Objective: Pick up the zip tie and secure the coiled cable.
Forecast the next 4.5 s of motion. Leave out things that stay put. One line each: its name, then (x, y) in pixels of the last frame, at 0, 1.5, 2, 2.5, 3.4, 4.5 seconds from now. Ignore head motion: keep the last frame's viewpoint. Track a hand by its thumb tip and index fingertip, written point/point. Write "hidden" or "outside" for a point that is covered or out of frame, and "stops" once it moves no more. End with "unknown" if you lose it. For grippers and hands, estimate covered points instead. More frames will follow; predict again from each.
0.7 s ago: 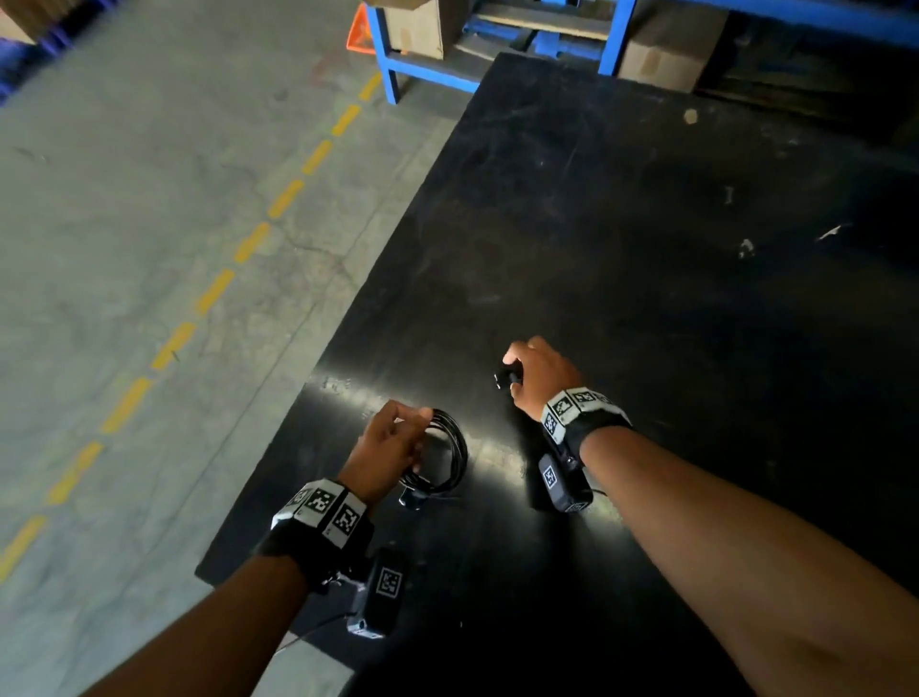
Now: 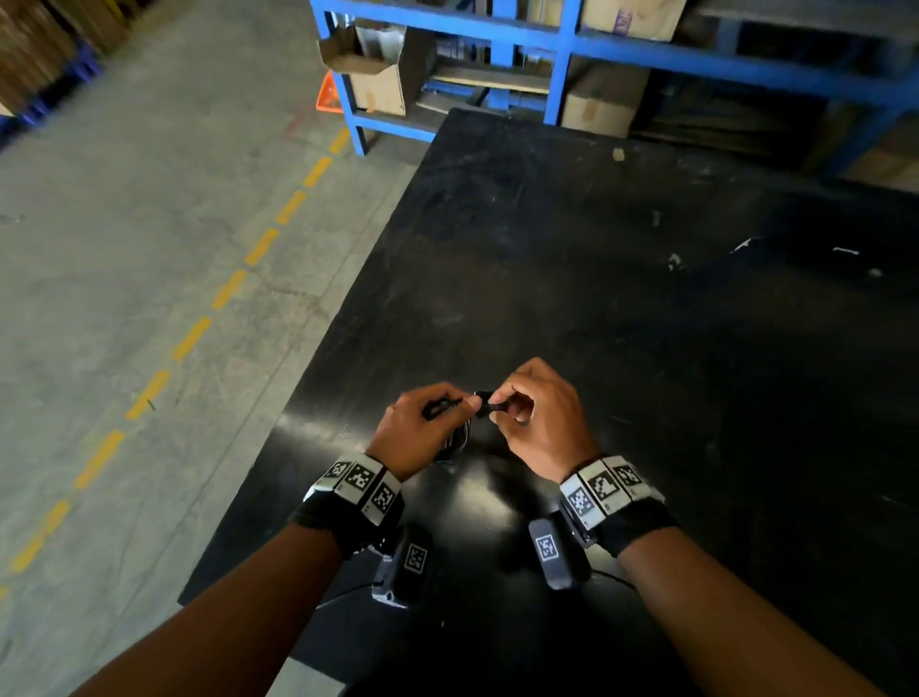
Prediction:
coiled black cable: (451, 425) (595, 485) (679, 501) (646, 503) (640, 504) (694, 463)
black cable tie strap: (485, 404) (710, 510) (690, 485) (656, 451) (688, 483) (788, 467)
left hand: (476, 396)/(473, 408) (593, 449)/(583, 436) (696, 499)/(680, 480) (668, 515)/(644, 476) (653, 483)/(648, 469) (625, 467)/(635, 448)
right hand: (495, 421)/(495, 408) (709, 507)/(715, 499) (676, 498)/(698, 516) (660, 504)/(659, 472) (710, 515)/(714, 511) (813, 501)/(812, 477)

